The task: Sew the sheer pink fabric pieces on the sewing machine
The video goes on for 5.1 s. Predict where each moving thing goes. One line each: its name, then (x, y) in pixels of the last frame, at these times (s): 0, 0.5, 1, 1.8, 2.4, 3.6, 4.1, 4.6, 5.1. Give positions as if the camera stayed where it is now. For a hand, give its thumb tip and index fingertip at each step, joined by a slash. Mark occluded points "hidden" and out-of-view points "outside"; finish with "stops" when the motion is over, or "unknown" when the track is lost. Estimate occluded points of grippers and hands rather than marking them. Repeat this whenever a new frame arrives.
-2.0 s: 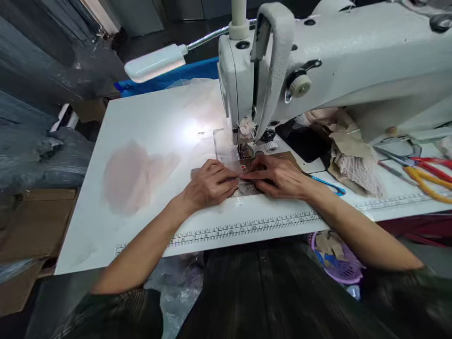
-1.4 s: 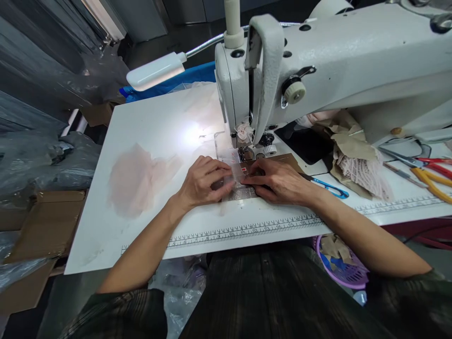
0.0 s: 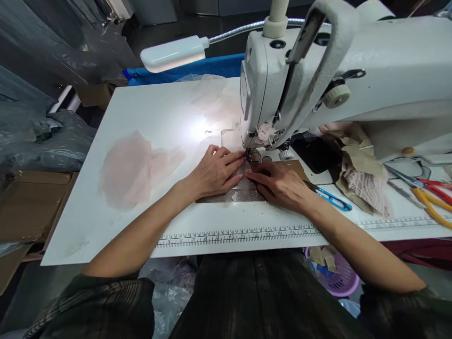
sheer pink fabric piece: (240, 177) (240, 176) (239, 168) (237, 159) (234, 152) (235, 152) (236, 152) (234, 153) (231, 148)
left hand: (242, 177)/(247, 163) (242, 178)/(247, 163) (243, 178)/(247, 172) (246, 177)/(247, 163) (242, 183)/(248, 177) (247, 179)/(248, 180) (244, 179)/(247, 181) (246, 185)/(248, 183) (245, 184)/(248, 177)
right hand: (259, 183)/(247, 176) (257, 182)/(247, 176) (258, 182)/(247, 176) (260, 178)/(250, 164) (266, 167)/(260, 164) (259, 174)/(249, 165) stops

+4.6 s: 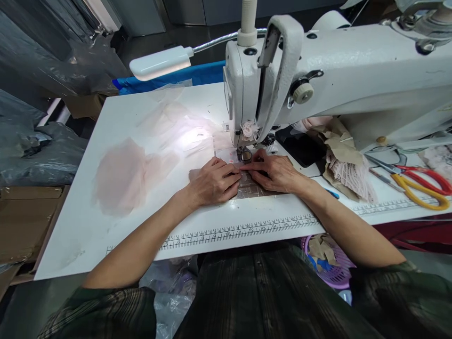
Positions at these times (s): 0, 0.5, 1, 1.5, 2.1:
sheer pink fabric piece: (226, 153) (223, 148) (218, 146) (213, 141) (208, 137)
left hand: (239, 183)/(241, 181) (238, 182)/(240, 175) (236, 177)/(239, 169) (236, 173)/(238, 161) (236, 172)/(237, 157)
right hand: (250, 174)/(240, 167) (250, 173)/(241, 166) (249, 174)/(240, 164) (256, 168)/(245, 165) (261, 158)/(262, 159)

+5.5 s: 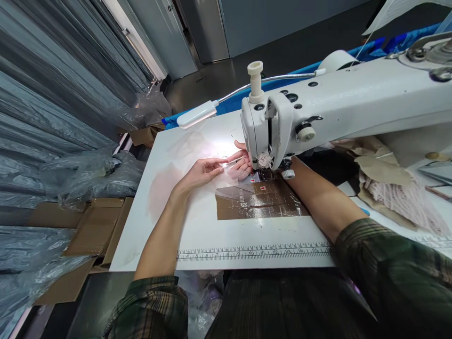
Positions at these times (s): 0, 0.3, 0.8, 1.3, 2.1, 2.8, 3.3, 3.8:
sheer pink fabric piece: (230, 173) (230, 173) (226, 170) (225, 168) (234, 182) (244, 195) (263, 208) (257, 198)
blue thread snips: (363, 210) (363, 210) (363, 210) (363, 210) (285, 193) (289, 184) (302, 183) (302, 183)
left hand: (228, 171)/(231, 163) (227, 173)/(230, 163) (219, 169)/(224, 157) (257, 189)/(245, 184) (244, 187)/(245, 191) (258, 217)/(264, 205) (260, 209)/(262, 193) (252, 203)/(256, 185)

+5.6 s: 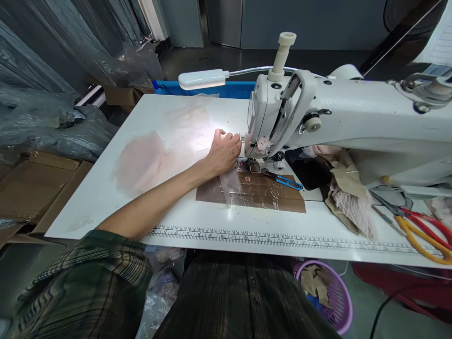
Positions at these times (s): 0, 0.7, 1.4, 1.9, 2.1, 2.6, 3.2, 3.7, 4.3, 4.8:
sheer pink fabric piece: hidden (228, 176) (231, 180) (235, 181) (232, 177) (240, 178) (239, 172) (238, 168) (240, 165) (239, 162)

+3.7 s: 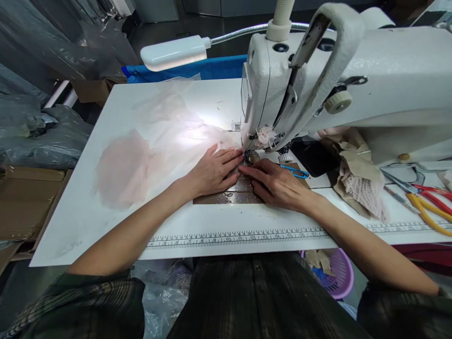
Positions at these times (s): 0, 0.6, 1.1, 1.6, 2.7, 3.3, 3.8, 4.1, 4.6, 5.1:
sheer pink fabric piece: (236, 162) (238, 158) (236, 155) (233, 151) (227, 149) (224, 186) (222, 191) (216, 183) (205, 195) (207, 203)
blue thread snips: (293, 171) (293, 171) (293, 171) (293, 171) (293, 171) (289, 170) (290, 175) (266, 188) (246, 183) (195, 182)
left hand: (238, 175)/(245, 160) (239, 172)/(244, 158) (242, 170)/(245, 156) (242, 168)/(242, 159) (240, 172)/(244, 166) (233, 225)/(237, 211) (252, 240)/(249, 223) (235, 217)/(229, 196) (227, 223)/(215, 225) (238, 228)/(227, 207)
right hand: (254, 182)/(242, 170) (257, 182)/(247, 179) (256, 179)/(245, 167) (255, 178)/(244, 166) (258, 179)/(247, 170) (287, 178)/(276, 168) (288, 178)/(285, 174) (269, 195)/(270, 198) (230, 188)/(241, 194) (186, 184)/(188, 177)

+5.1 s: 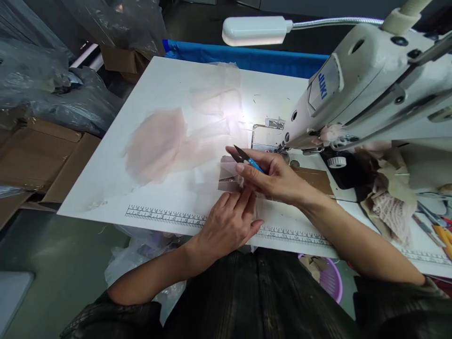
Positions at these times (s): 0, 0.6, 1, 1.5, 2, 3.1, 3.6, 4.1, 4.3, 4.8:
sheer pink fabric piece: (233, 190) (237, 198) (236, 198) (250, 210) (254, 208) (250, 206) (256, 208) stops
blue thread snips: (251, 163) (267, 185) (262, 187) (325, 176) (335, 182) stops
left hand: (262, 220)/(253, 198) (257, 218)/(254, 209) (255, 217)/(253, 209) (258, 195)/(260, 176) (257, 183)/(252, 172) unknown
right hand: (238, 164)/(229, 159) (259, 183)/(273, 196) (255, 187)/(271, 194) (323, 180)/(317, 174) (302, 184)/(292, 182) (286, 182)/(276, 169) (277, 189)/(265, 181) (281, 182)/(272, 169) (281, 181)/(273, 168) (281, 179)/(274, 165)

